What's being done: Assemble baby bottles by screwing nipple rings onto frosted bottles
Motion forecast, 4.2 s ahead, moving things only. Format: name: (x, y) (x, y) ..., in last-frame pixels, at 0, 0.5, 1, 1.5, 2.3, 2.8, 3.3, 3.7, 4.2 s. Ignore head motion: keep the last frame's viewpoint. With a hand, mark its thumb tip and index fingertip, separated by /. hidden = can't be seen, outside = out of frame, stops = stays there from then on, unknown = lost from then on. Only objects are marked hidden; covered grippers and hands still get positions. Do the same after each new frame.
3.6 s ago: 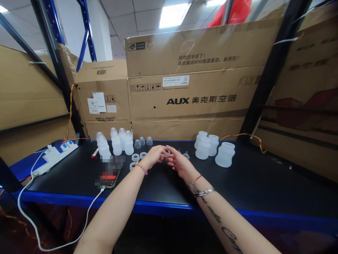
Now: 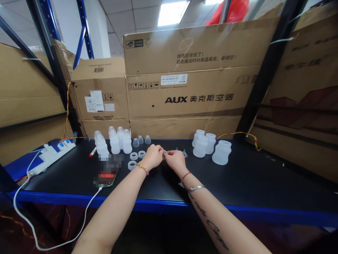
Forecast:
left hand: (162, 150)/(164, 152) (162, 153)/(164, 152) (158, 151)/(160, 148) (162, 151)/(165, 149) (159, 148)/(159, 147) (162, 148)/(164, 147) stops
right hand: (164, 155)/(164, 158) (163, 154)/(163, 156) (160, 151)/(161, 156) (165, 152)/(164, 158) (160, 148)/(160, 153) (165, 149)/(164, 155) stops

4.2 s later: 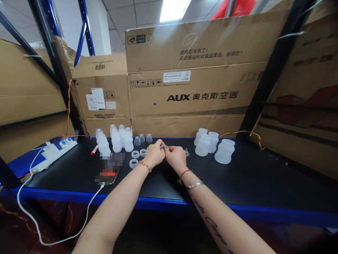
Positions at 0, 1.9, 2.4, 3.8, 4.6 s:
frosted baby bottle: (225, 151) (225, 151) (243, 152) hidden (163, 157)
translucent screw ring: (164, 148) (153, 143) (154, 143) (163, 143) (163, 146)
clear silicone nipple: (164, 148) (153, 143) (154, 142) (163, 139) (164, 141)
left hand: (162, 149)/(166, 147) (154, 144)/(156, 142) (158, 143)/(156, 141) (172, 145)/(168, 141) (164, 137)/(170, 136)
right hand: (166, 148)/(164, 153) (219, 147)/(245, 150) (228, 147)/(239, 149) unknown

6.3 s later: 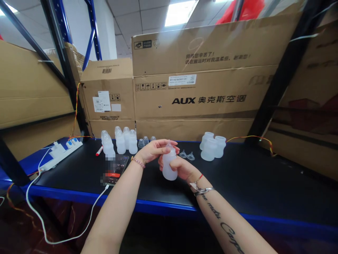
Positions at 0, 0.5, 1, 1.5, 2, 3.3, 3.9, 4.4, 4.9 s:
frosted baby bottle: (170, 167) (170, 162) (169, 164) (171, 162) (169, 162) (171, 162) (169, 160) (167, 157) (168, 157)
clear dome cap: (141, 143) (141, 143) (141, 143) (141, 141) (142, 140) (169, 142) (172, 143) (168, 143) (169, 143)
left hand: (171, 149)/(176, 144) (176, 148)/(174, 145) (169, 140)/(173, 140) (152, 141)/(145, 136) (151, 140)/(147, 137) (174, 146)/(172, 140) (177, 150)/(174, 138) (173, 152)/(171, 142) (174, 152)/(171, 142)
right hand: (171, 167)/(166, 163) (169, 161)/(169, 159) (171, 163)/(166, 160) (168, 161)/(169, 158) (166, 161)/(168, 158) (168, 161)/(168, 159) (165, 155)/(166, 157) (160, 157)/(161, 154) (161, 159)/(166, 155)

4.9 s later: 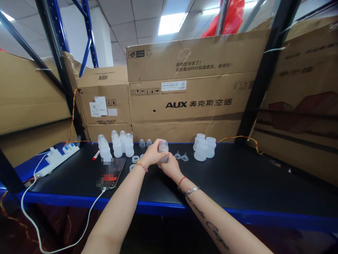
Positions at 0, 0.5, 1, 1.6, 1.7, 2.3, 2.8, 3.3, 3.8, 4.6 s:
frosted baby bottle: (163, 159) (162, 158) (139, 146) (136, 148) stops
translucent screw ring: (163, 150) (162, 149) (139, 139) (137, 140) stops
clear dome cap: (163, 145) (162, 145) (139, 134) (137, 137) stops
clear dome cap: (149, 143) (149, 143) (149, 143) (149, 143) (149, 143) (149, 143) (153, 144) (157, 146) (161, 148) (159, 148)
translucent screw ring: (132, 168) (132, 168) (132, 168) (132, 168) (132, 168) (132, 168) (132, 168) (132, 168) (132, 168) (144, 166)
translucent screw ring: (144, 157) (144, 157) (144, 157) (144, 157) (144, 157) (144, 157) (144, 157) (144, 157) (144, 157) (153, 155)
left hand: (168, 154)/(166, 144) (167, 154)/(162, 146) (144, 140)/(136, 133) (142, 142)/(132, 134) (141, 142)/(132, 133) (139, 144)/(135, 133) (155, 144)/(151, 133) (154, 143)/(150, 140) (162, 151)/(160, 142) (155, 167)/(154, 159)
right hand: (157, 162)/(161, 157) (156, 162)/(163, 159) (165, 165)/(166, 166) (166, 168)/(166, 168) stops

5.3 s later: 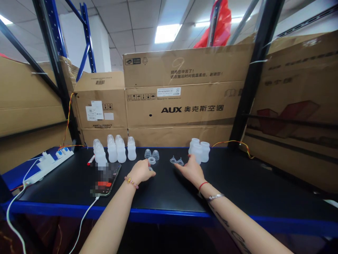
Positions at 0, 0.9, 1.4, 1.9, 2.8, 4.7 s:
translucent screw ring: (151, 169) (156, 163) (158, 161) (159, 162) (157, 159) (156, 162)
clear silicone nipple: (180, 162) (172, 153) hidden hidden (158, 160) (157, 164)
left hand: (154, 174)/(151, 167) (159, 158)/(158, 158) (155, 153)/(161, 158) (162, 150)/(163, 158) (158, 160)/(160, 159) (157, 168)/(160, 165)
right hand: (177, 162)/(188, 156) (174, 149)/(177, 151) unknown

